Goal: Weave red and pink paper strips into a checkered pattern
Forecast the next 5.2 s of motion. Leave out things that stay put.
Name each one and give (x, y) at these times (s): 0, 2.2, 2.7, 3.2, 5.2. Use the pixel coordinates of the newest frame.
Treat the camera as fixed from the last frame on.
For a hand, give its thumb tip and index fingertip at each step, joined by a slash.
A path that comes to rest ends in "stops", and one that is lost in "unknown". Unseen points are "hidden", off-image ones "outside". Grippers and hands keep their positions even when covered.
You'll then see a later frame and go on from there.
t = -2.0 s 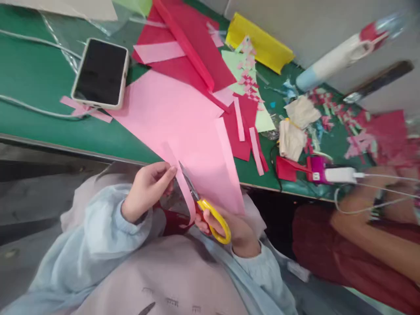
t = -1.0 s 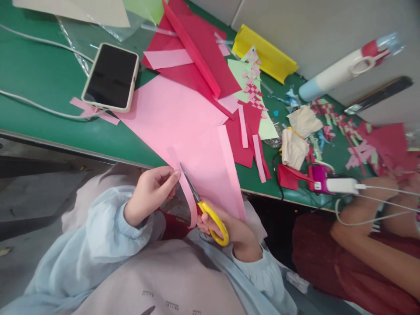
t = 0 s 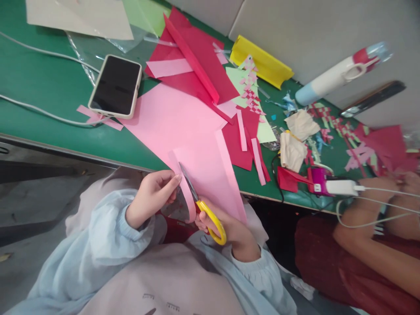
yellow and red scissors: (198, 203) hidden (192, 196) stops
pink paper strip: (185, 187) (179, 180) stops
left hand: (182, 176)/(174, 195) (177, 170)/(172, 188) (177, 171)/(173, 189) (171, 167)/(167, 184) (177, 172)/(172, 190)

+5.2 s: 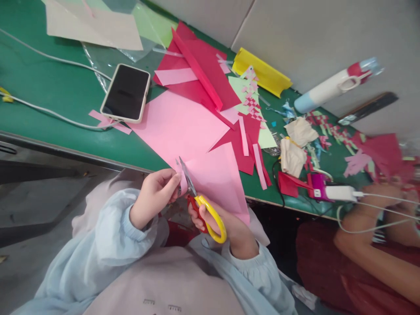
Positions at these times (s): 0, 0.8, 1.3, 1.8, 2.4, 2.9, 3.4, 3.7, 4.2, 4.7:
yellow and red scissors: (196, 198) (194, 198) (196, 194) (195, 191) (208, 183) (227, 180) (260, 167) (248, 149) (268, 174) (268, 174)
pink paper sheet with folded edge: (217, 184) (216, 183) (217, 182) (219, 180) (284, 182) stops
pink paper strip: (182, 183) (182, 182) (183, 180) (183, 179) (184, 190) (192, 199) (189, 172) (185, 178) (208, 172) (281, 159)
left hand: (181, 175)/(176, 193) (181, 175)/(177, 192) (181, 173)/(178, 189) (182, 170)/(178, 187) (185, 185)/(178, 202) (190, 196)/(188, 210) (184, 135)/(181, 146) (194, 116)/(188, 126) (242, 123)/(244, 121) (246, 149)/(292, 119)
right hand: (197, 205)/(194, 216) (195, 207)/(195, 213) (197, 198)/(195, 212) (196, 196)/(196, 209) (216, 189)/(196, 193) (234, 181)/(219, 192) (244, 167)/(246, 158) (239, 150)/(245, 146) (229, 138)/(234, 113) (310, 134)/(285, 143)

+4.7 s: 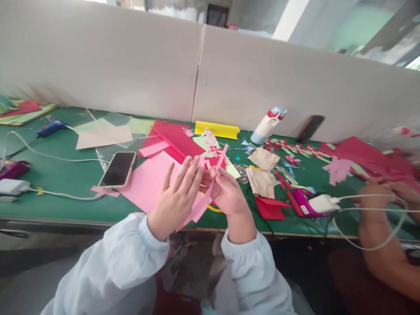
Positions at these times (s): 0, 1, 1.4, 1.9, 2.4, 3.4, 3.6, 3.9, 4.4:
pink paper strip: (210, 191) (225, 176) (210, 196) (211, 194) (212, 202) (219, 203) (226, 198) (227, 198) (220, 201)
left hand: (192, 189)/(205, 165) (193, 196)/(202, 174) (193, 199)/(199, 187) (195, 200)/(201, 187) (196, 201)/(200, 190) (188, 196)/(194, 188) (190, 196)/(194, 187) (187, 196)/(193, 187) (184, 197)/(193, 192)
right hand: (214, 172)/(213, 179) (223, 175)/(217, 189) (211, 186)/(206, 202) (215, 186)/(210, 204) (217, 188)/(212, 207) (223, 191)/(217, 209) (227, 194)/(220, 215) (227, 195)/(219, 216) (224, 190)/(219, 207)

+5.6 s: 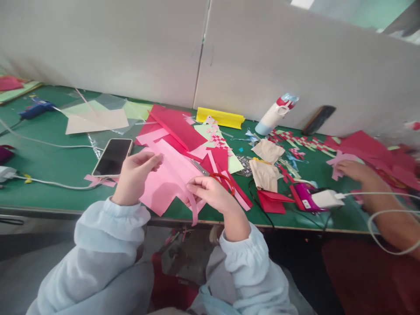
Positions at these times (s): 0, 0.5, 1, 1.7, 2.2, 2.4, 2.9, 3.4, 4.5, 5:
pink paper strip: (179, 178) (160, 162) (157, 163) (189, 200) (188, 208) (189, 209) (186, 201) (198, 185) (204, 181) (205, 179)
left hand: (164, 155)/(161, 161) (132, 145)/(130, 149) (126, 144)/(121, 149) (187, 184)/(182, 189) (186, 194)/(183, 199) (186, 194)/(182, 199) (191, 182)/(189, 191) (201, 195)/(191, 206) (199, 193)/(196, 202) (198, 193)/(195, 199)
right hand: (184, 186)/(187, 191) (197, 194)/(199, 184) (209, 195)/(205, 187) (189, 181)/(191, 172) (186, 182)/(188, 179) (187, 182)/(189, 179) (189, 176)/(191, 175) (207, 163)/(209, 166) (218, 159)/(219, 162) (222, 158)/(223, 161)

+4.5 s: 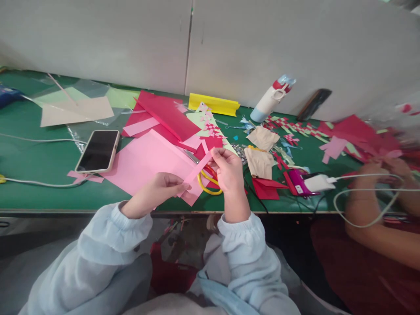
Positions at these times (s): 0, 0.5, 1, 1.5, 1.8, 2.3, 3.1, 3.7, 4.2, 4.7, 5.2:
yellow and red scissors: (204, 174) (204, 174) (204, 174) (204, 174) (204, 174) (204, 174) (204, 174) (204, 174) (203, 173) (213, 168) (242, 141)
pink paper strip: (197, 171) (198, 171) (194, 168) (169, 165) (167, 164) (172, 165) (144, 171) (166, 159) (163, 151) stops
left hand: (192, 185)/(190, 194) (191, 185)/(189, 191) (187, 183)/(182, 192) (162, 163)/(155, 174) (158, 160)/(158, 156) (160, 163)/(161, 160) (146, 167)/(147, 163) (156, 161)/(159, 155) (174, 169)/(175, 169) stops
right hand: (211, 148)/(213, 152) (215, 147)/(217, 151) (214, 148)/(216, 152) (205, 159)/(208, 160) (201, 160)/(203, 159) (204, 158)/(206, 158) (225, 154)/(228, 154) (206, 161)/(205, 161) (208, 176)/(210, 169) (220, 172)/(221, 166) (242, 145)/(246, 142)

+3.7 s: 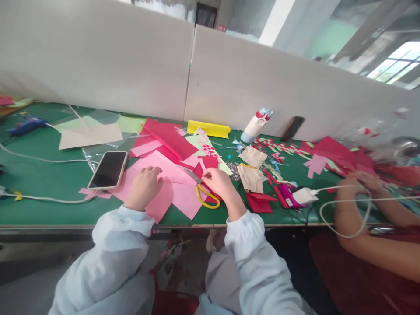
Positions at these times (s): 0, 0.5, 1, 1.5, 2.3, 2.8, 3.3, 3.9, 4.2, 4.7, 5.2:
yellow and red scissors: (201, 185) (203, 186) (211, 182) (234, 160) (230, 155) (231, 160) stops
red paper strip: (184, 164) (184, 164) (184, 164) (184, 164) (184, 164) (184, 164) (181, 162) (185, 202) (178, 194) (163, 180) (166, 179)
left hand: (160, 178)/(163, 173) (176, 185)/(176, 185) (173, 186)/(177, 186) (173, 187)/(178, 186) (176, 194)/(175, 184) (172, 196)/(172, 185) (173, 195)/(173, 187) (190, 180)/(193, 185) (186, 177)/(186, 183) (165, 165)/(164, 168) (163, 170)/(162, 170)
right hand: (204, 177)/(203, 177) (207, 191)/(208, 184) (217, 187)/(218, 182) (236, 163)/(238, 160) (225, 160)/(224, 159) (192, 167)/(193, 167) (199, 165)/(197, 164) (190, 178)/(189, 169) (187, 171)/(185, 166) (184, 184)/(183, 182) (183, 184)/(182, 186)

